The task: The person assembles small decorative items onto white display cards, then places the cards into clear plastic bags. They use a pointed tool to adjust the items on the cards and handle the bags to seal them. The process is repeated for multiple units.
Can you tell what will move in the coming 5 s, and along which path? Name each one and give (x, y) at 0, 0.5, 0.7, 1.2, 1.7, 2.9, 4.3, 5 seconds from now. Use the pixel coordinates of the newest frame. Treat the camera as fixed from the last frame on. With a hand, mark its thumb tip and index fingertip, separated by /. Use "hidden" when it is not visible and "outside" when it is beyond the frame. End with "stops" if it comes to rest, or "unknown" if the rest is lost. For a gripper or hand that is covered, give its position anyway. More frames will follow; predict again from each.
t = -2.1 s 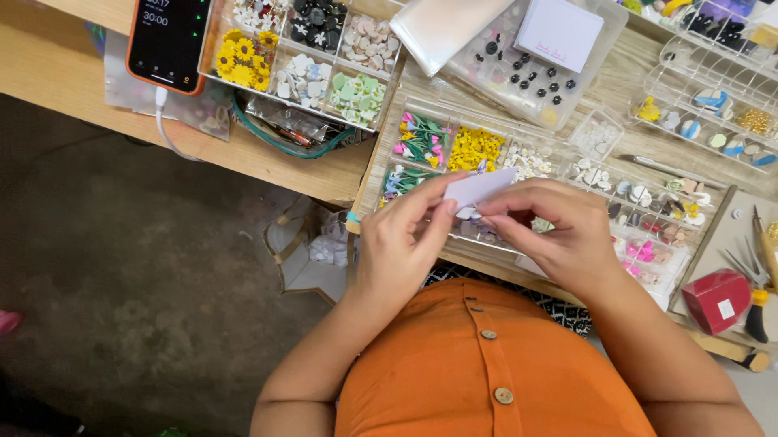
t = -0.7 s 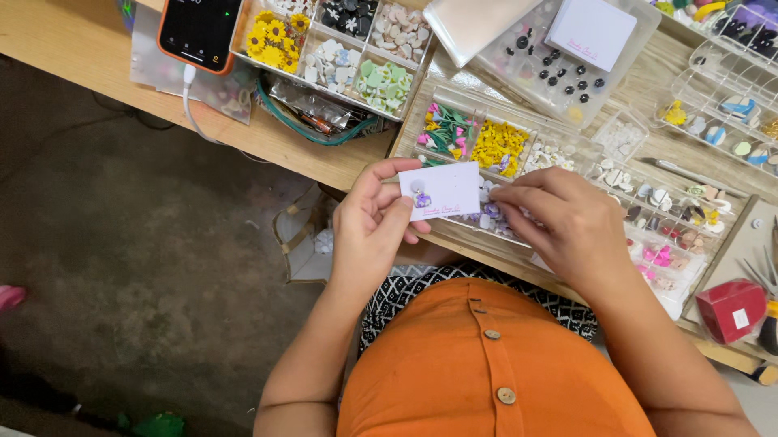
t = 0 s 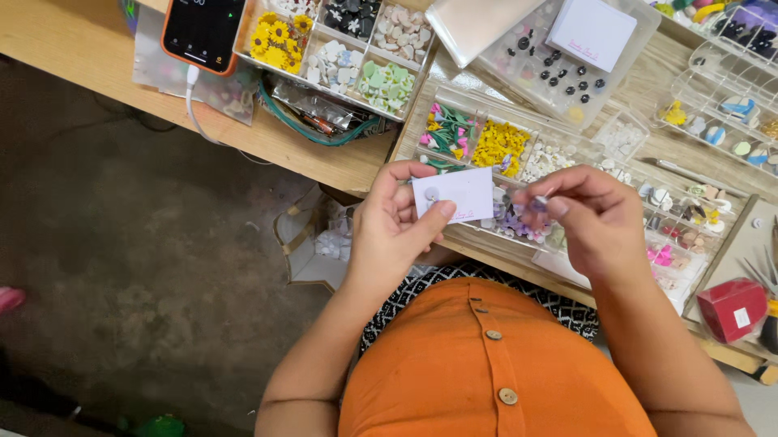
white earring display card: (453, 195) (490, 201) (498, 199) (510, 206) (508, 208) (520, 216) (678, 260) (714, 280)
purple flower earring: (432, 195) (468, 202) (476, 198) (492, 209) (486, 208) (502, 221) (680, 255) (720, 278)
purple flower earring: (536, 208) (535, 215) (527, 225) (523, 222) (522, 234) (533, 215) (719, 263) (755, 286)
left hand: (449, 209)/(430, 179) (485, 212)/(468, 186) (487, 208)/(485, 173) (504, 214)/(512, 190) (495, 216)/(503, 188) (500, 205)/(517, 187) (698, 226)/(705, 230) (755, 248)/(734, 253)
right hand: (547, 203)/(539, 193) (544, 213)/(543, 188) (530, 222)/(540, 207) (532, 219)/(535, 207) (539, 233)/(537, 224) (553, 224)/(553, 212) (706, 266)/(710, 237) (731, 286)/(735, 261)

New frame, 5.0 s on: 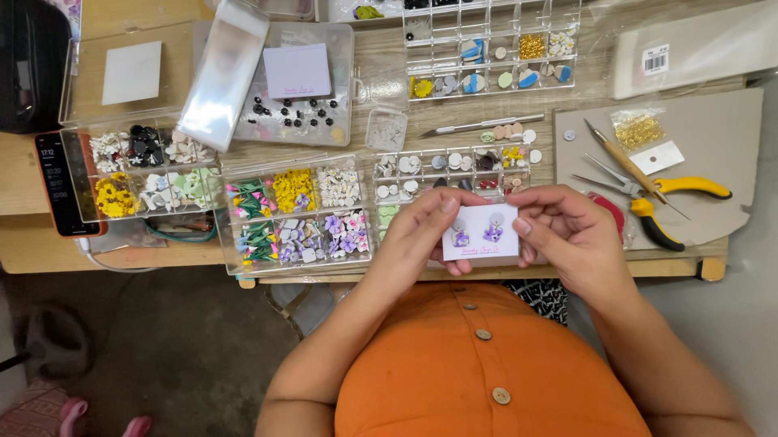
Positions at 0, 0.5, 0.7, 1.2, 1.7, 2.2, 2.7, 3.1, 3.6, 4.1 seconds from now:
white earring display card: (480, 232) (470, 233) (453, 228) (365, 233) (241, 259) (302, 228) (314, 193) (314, 194) (313, 199) (313, 201)
purple flower earring: (459, 234) (448, 228) (420, 230) (348, 237) (227, 270) (289, 235) (300, 202) (300, 204) stops
purple flower earring: (494, 228) (484, 236) (466, 232) hidden hidden hidden (321, 190) hidden hidden hidden
left hand: (453, 202)/(481, 200) (485, 225)/(484, 210) (465, 220)/(463, 207) (378, 232)/(375, 223) (252, 254)/(244, 252) (313, 230)/(307, 222) (322, 195)/(320, 183) (321, 196)/(319, 184) (320, 201)/(318, 189) (322, 202)/(321, 190)
right hand: (518, 225)/(515, 198) (507, 236)/(504, 206) (512, 225)/(506, 202) (476, 204)/(472, 190) (357, 217)/(355, 213) (382, 149)/(383, 147) (374, 131)/(377, 128) stops

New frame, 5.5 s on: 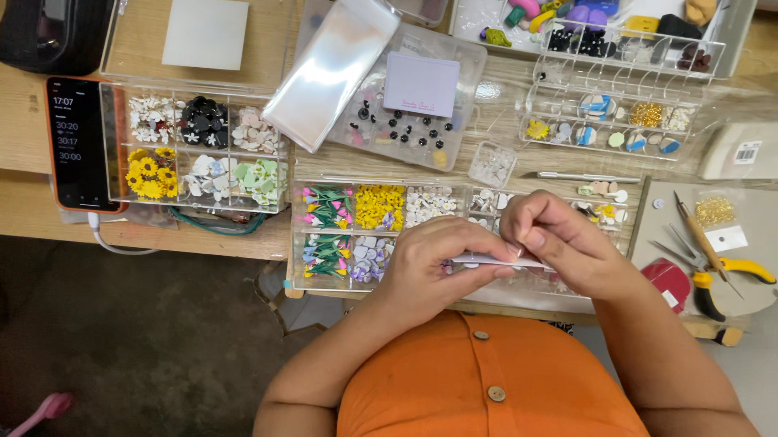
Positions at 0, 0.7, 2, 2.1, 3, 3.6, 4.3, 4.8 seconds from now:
white earring display card: (496, 260) (516, 278) (509, 282) (509, 282) (433, 213) (442, 214) (510, 257) (536, 277)
purple flower earring: hidden hidden hidden hidden (414, 219) (422, 218) (492, 253) (515, 269)
purple flower earring: hidden hidden (526, 292) (525, 291) (451, 210) (457, 216) (525, 266) (549, 285)
left hand: (512, 267)/(511, 257) (531, 284)/(529, 274) (524, 293)/(515, 279) (522, 291)/(513, 277) (445, 228)/(432, 199) (436, 225)/(440, 200) (510, 260)/(521, 241) (530, 277)/(542, 260)
right hand: (531, 231)/(521, 237) (546, 253)/(534, 258) (535, 274)/(522, 275) (535, 276)/(520, 275) (502, 165)/(504, 158) (490, 161)/(492, 159) (534, 219)/(534, 214) (555, 248)/(556, 244)

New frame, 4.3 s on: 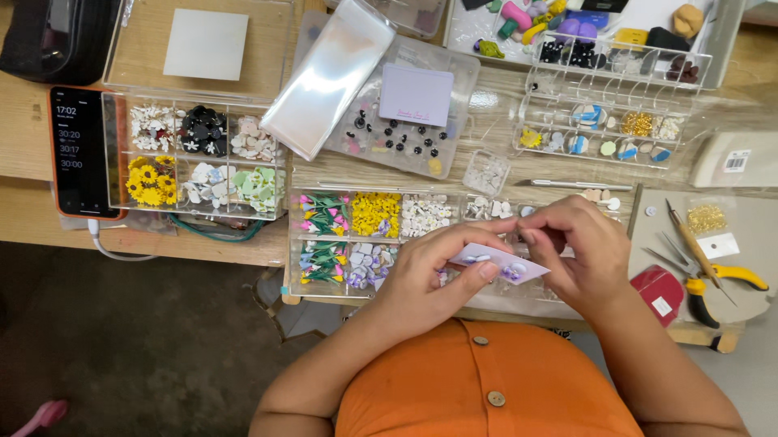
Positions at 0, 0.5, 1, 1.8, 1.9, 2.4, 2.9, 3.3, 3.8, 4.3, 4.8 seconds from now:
white earring display card: (500, 263) (526, 283) (543, 288) (571, 342) (574, 346) (572, 346) (569, 340) (568, 338) (552, 342) (558, 347) (583, 364)
purple flower earring: (481, 260) (505, 276) (524, 285) hidden hidden hidden hidden hidden hidden hidden hidden
purple flower earring: (514, 272) (539, 291) (565, 297) (582, 355) (581, 355) (579, 355) (576, 351) (576, 349) (552, 352) (561, 356) (588, 372)
left hand: (499, 266)/(510, 248) (520, 283)/(532, 267) (529, 287)/(554, 269) (549, 329)/(554, 316) (550, 333)/(547, 314) (544, 324)/(541, 312) (540, 323)/(535, 308) (536, 319)/(530, 300) (529, 313)/(526, 294) (534, 325)/(528, 308) (557, 340)/(548, 326)
right hand: (525, 225)/(525, 221) (545, 254)/(546, 251) (565, 269)/(565, 263) (556, 300)/(554, 297) (557, 299)/(553, 298) (558, 300)/(554, 299) (555, 307)/(550, 303) (548, 310)/(543, 303) (544, 309)/(538, 304) (548, 321)/(544, 315) (572, 337)/(565, 332)

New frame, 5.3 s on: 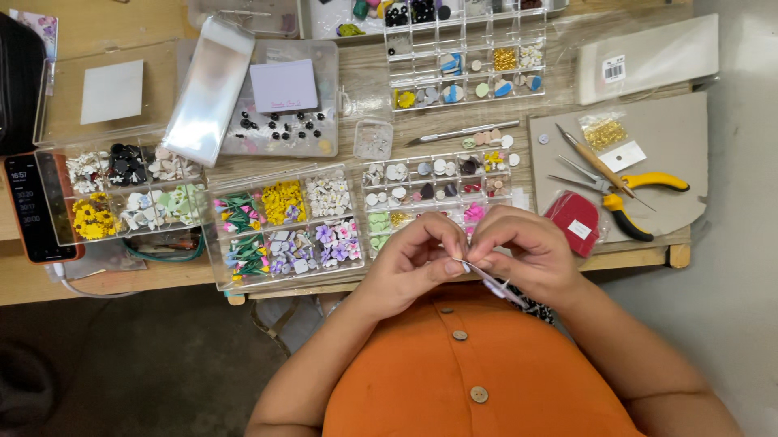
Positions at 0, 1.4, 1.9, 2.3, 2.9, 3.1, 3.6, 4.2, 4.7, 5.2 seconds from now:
white earring display card: (492, 283) (564, 201) (554, 187) (535, 182) (480, 184) (428, 199) (222, 230) (132, 228) (138, 213) (140, 222)
purple flower earring: hidden (548, 199) (538, 178) (517, 176) (465, 179) (412, 193) hidden hidden hidden hidden
purple flower earring: (496, 289) (582, 201) (568, 190) (548, 183) (491, 187) (441, 201) (233, 227) (142, 223) (147, 208) (150, 220)
left hand: (460, 263)/(455, 252) (541, 197)/(542, 166) (544, 190)/(537, 155) (521, 185)/(516, 156) (479, 184)/(471, 143) (436, 194)/(444, 171) (216, 223)/(225, 199) (122, 224)/(137, 202) (129, 208)/(143, 189) (130, 217)/(148, 203)
right hand: (477, 262)/(477, 258) (593, 205)/(589, 186) (575, 195)/(575, 174) (554, 183)/(555, 167) (495, 187)/(496, 171) (445, 202)/(446, 184) (267, 201)/(263, 194) (182, 152)/(186, 113) (194, 144)/(199, 117) (187, 121)/(185, 116)

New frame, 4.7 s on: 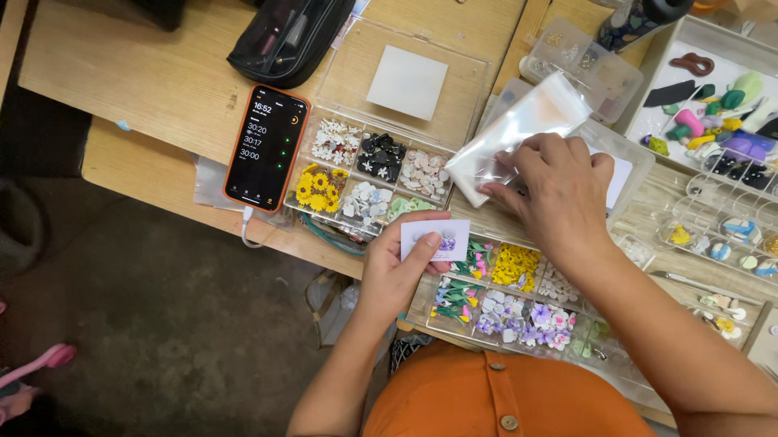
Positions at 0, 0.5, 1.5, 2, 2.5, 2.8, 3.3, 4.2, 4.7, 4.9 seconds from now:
white earring display card: (435, 240) (447, 257) outside (777, 394) (763, 368) (734, 367) (706, 360) (734, 356) (733, 364) (735, 365)
purple flower earring: (447, 242) (459, 261) outside outside (769, 381) (737, 378) (707, 372) (742, 368) (739, 377) (742, 376)
clear plastic bag: (518, 138) (519, 142) (711, 358) (745, 360) (732, 345) (721, 335) (717, 335) (776, 378) (747, 370) (750, 372)
left hand: (435, 235)/(445, 216) (447, 251)/(457, 240) outside outside outside/(756, 284) (768, 345)/(737, 277) (771, 352)/(737, 292) outside outside outside
right hand: (489, 186)/(508, 164) (514, 172)/(515, 166) outside/(777, 351) outside (768, 395)/outside (746, 393)/(758, 390) (718, 386)/(726, 385) (763, 380)/(761, 369) stops

